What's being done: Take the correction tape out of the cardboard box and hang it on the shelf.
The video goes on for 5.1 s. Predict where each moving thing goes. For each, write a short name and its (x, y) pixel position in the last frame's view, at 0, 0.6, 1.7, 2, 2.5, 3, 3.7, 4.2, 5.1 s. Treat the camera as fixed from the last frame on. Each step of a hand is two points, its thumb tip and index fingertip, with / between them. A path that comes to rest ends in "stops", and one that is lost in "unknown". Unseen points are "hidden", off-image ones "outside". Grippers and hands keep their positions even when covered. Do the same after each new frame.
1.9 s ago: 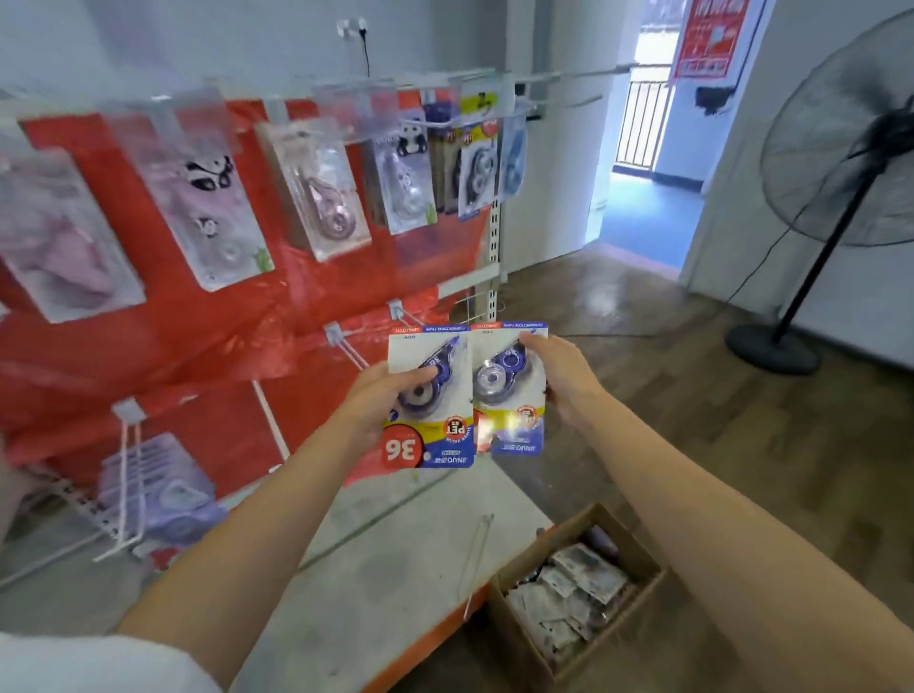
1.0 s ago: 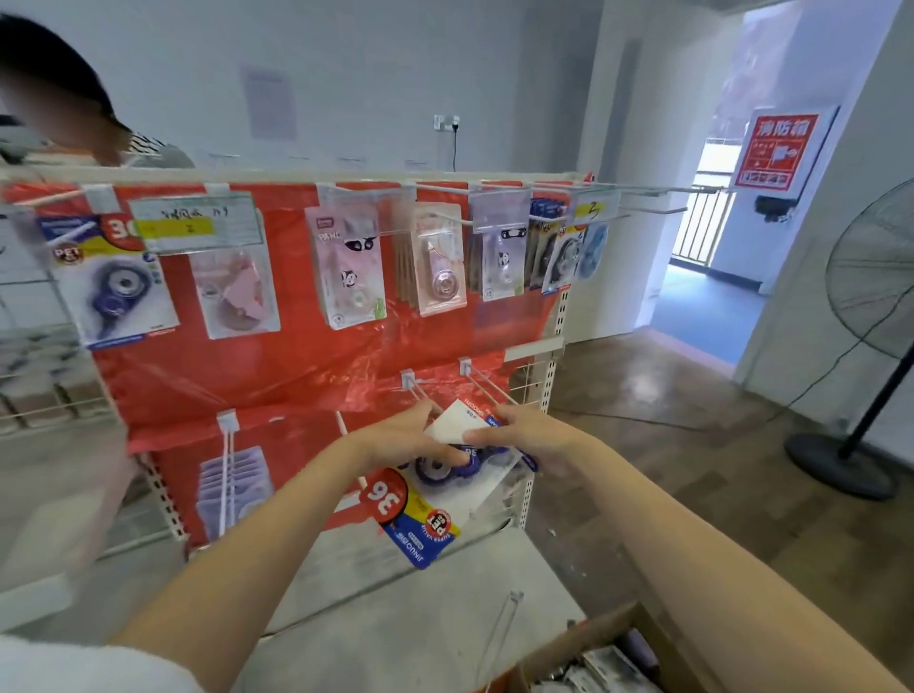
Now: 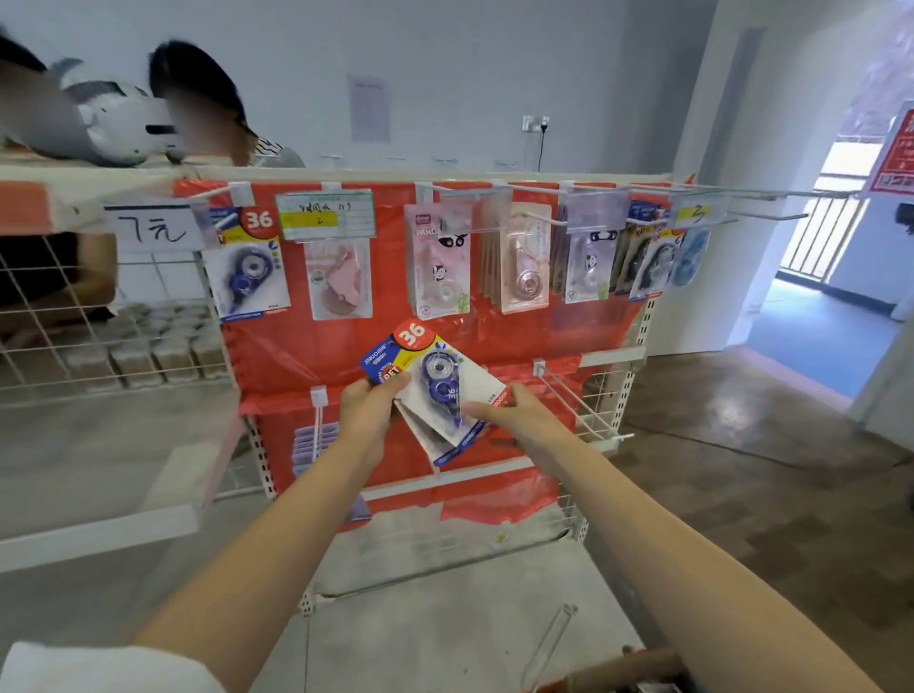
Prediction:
blue correction tape pack: (436, 383) (324, 390) (235, 322) (219, 310) (220, 303) (204, 304) (220, 297) (224, 257) hidden
blue correction tape pack: (436, 437) (278, 416) (157, 414) (161, 411) (165, 411) (152, 416) (145, 403) (217, 359) (214, 308)
left hand: (407, 381)/(406, 375) (303, 388)/(321, 384) (173, 403)/(155, 396) (175, 403)/(161, 394) (177, 402)/(164, 392) (170, 403)/(148, 399) (160, 404)/(140, 394) (220, 352)/(223, 340) (214, 386)/(213, 399)
right hand: (459, 404)/(477, 388) (325, 402)/(342, 397) (248, 339)/(270, 319) (241, 327)/(255, 310) (248, 321)/(264, 303) (218, 324)/(243, 321) (266, 318)/(284, 309) (220, 390)/(246, 362) (224, 322)/(239, 315)

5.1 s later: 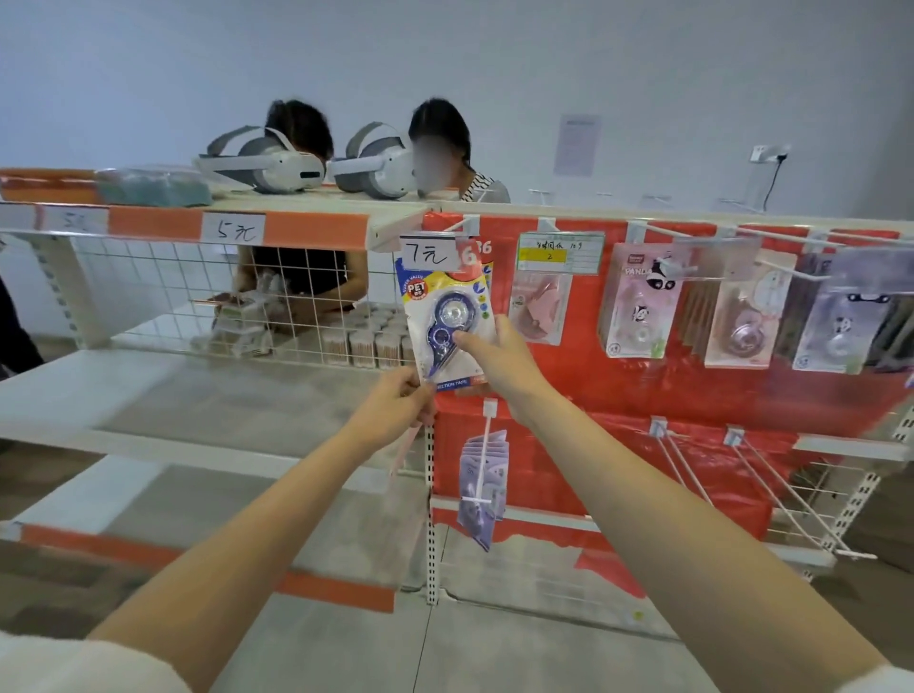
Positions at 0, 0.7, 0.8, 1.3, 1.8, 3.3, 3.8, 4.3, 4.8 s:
blue correction tape pack: (448, 319) (463, 300) stops
left hand: (433, 380)/(432, 391) (419, 389)/(416, 390) (412, 386)/(409, 388) (512, 431)/(512, 431) (844, 638)/(837, 636) outside outside outside outside
right hand: (452, 331)/(463, 327) (462, 310)/(471, 330) (464, 306)/(472, 322) (542, 393)/(549, 386) (909, 627)/(911, 619) outside outside outside outside

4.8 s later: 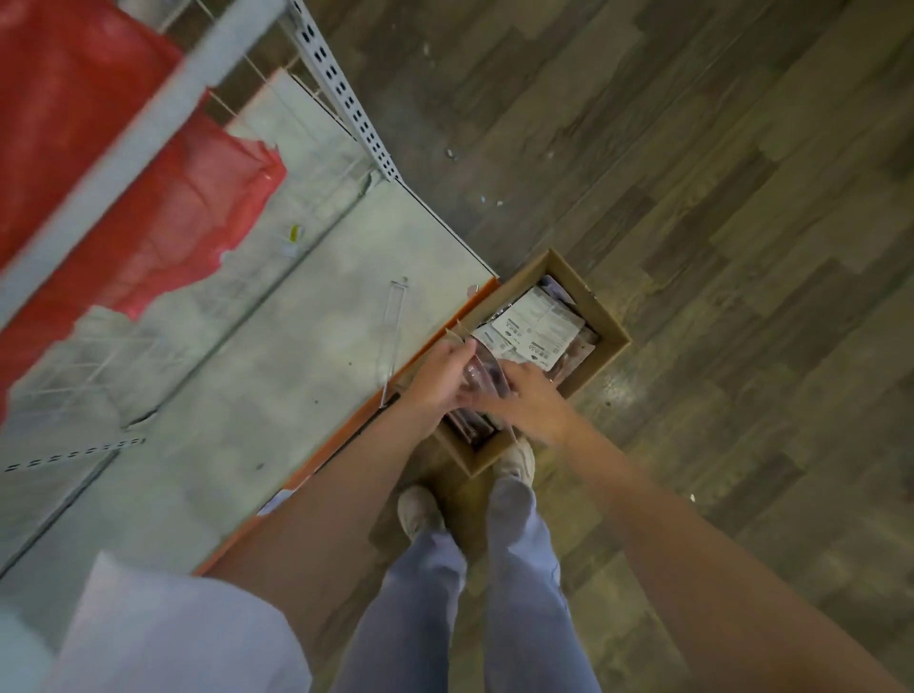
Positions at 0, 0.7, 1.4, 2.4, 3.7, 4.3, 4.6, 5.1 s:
pink panda correction tape pack: (490, 383) (268, 654) hidden hidden hidden hidden hidden hidden
blue correction tape pack: (470, 374) (408, 455) outside hidden hidden hidden hidden hidden
left hand: (478, 341)/(481, 350) (322, 484)/(333, 411) unknown
right hand: (455, 386)/(474, 386) (345, 480)/(373, 427) unknown

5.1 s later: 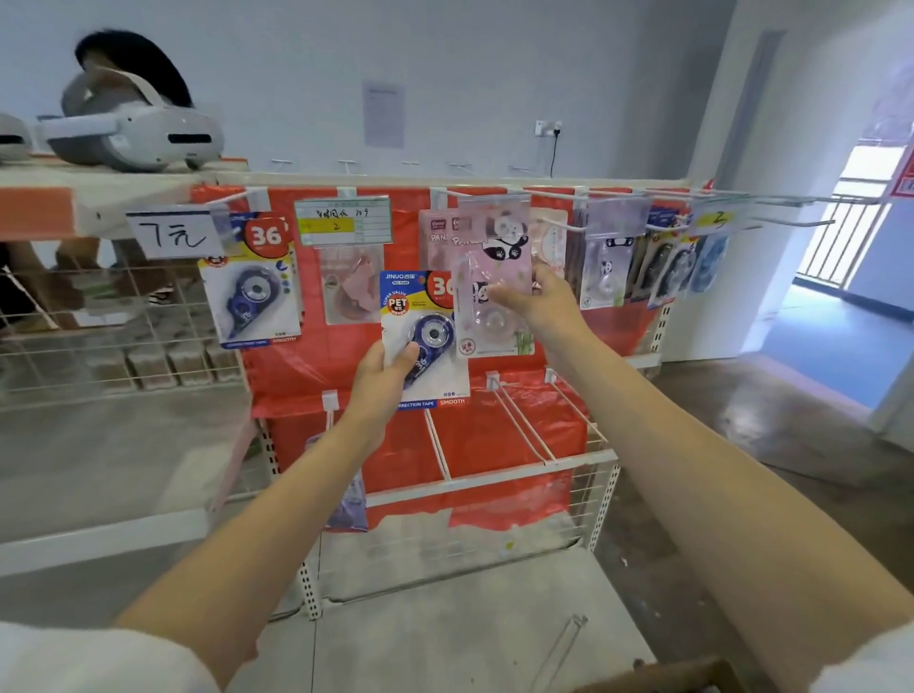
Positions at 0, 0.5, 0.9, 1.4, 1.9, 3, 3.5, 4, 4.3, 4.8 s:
pink panda correction tape pack: (494, 283) (490, 287) (487, 281) (460, 273) (449, 273) (458, 268) stops
blue correction tape pack: (424, 339) (431, 340) (403, 341) (346, 356) (342, 362) (230, 321) (239, 308) (253, 295) (250, 296) (258, 291)
left hand: (414, 342)/(413, 332) (426, 340)/(427, 333) (396, 345)/(393, 337) (341, 361)/(335, 359) (333, 362)/(327, 361) (220, 338)/(223, 335) (223, 317)/(230, 334) (233, 394)/(225, 369) (233, 411)/(236, 396) (430, 442)/(431, 428)
right hand: (482, 286)/(503, 269) (488, 287)/(515, 309) (484, 321)/(517, 297) (465, 301)/(487, 284) (462, 326)/(475, 309) (243, 346)/(258, 329) (243, 310)/(268, 301) (261, 302)/(282, 324) (274, 316)/(285, 325) (452, 401)/(457, 386)

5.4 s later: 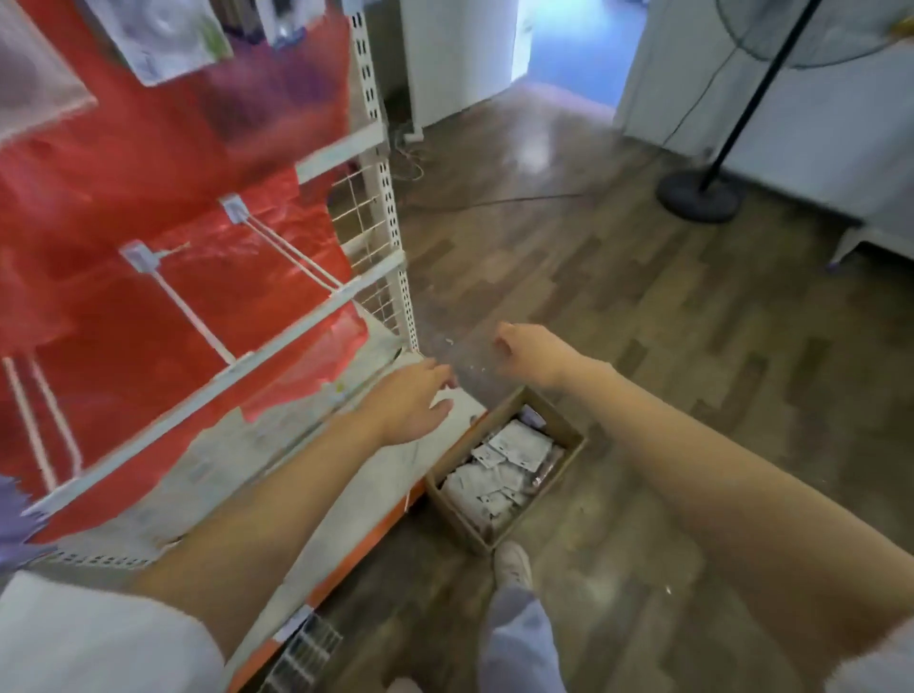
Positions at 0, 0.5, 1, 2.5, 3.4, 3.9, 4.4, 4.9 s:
purple correction tape pack: hidden hidden hidden hidden (515, 406) (433, 386) (211, 358) outside
purple correction tape pack: hidden hidden hidden hidden (554, 396) (476, 406) (312, 355) outside
left hand: (447, 393)/(449, 380) (516, 420)/(515, 416) (495, 449)/(495, 447) (484, 468)/(486, 467) (529, 406)/(503, 370) (455, 394)/(444, 380) (243, 356)/(210, 323) outside
right hand: (498, 358)/(493, 345) (562, 433)/(559, 425) (535, 453)/(537, 451) (516, 449)/(513, 436) (541, 386)/(529, 375) (464, 339)/(453, 326) (293, 209)/(281, 227) outside

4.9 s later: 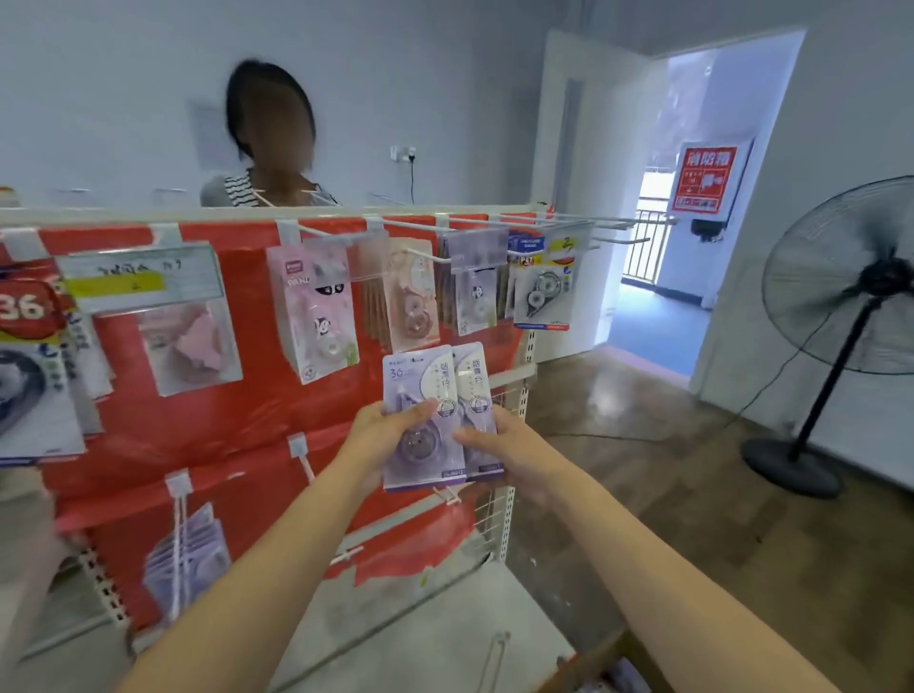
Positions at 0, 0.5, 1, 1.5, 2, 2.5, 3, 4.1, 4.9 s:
purple correction tape pack: (421, 417) (392, 429) (314, 509) (113, 676) (86, 691) outside (117, 690) (215, 692) (186, 621)
purple correction tape pack: (476, 410) (477, 413) (396, 498) (275, 638) (239, 690) (206, 667) (192, 605) hidden hidden
left hand: (436, 408)/(424, 416) (397, 426)/(388, 419) (322, 505)/(315, 495) (122, 673)/(126, 646) (105, 678)/(108, 655) outside/(89, 675) (133, 685)/(142, 660) outside (184, 636)/(156, 666)
right hand: (446, 432)/(441, 417) (465, 431)/(466, 411) (386, 522)/(389, 504) (284, 664)/(283, 633) outside/(253, 684) outside/(240, 665) (232, 652)/(235, 678) outside/(234, 674) (277, 571)/(270, 555)

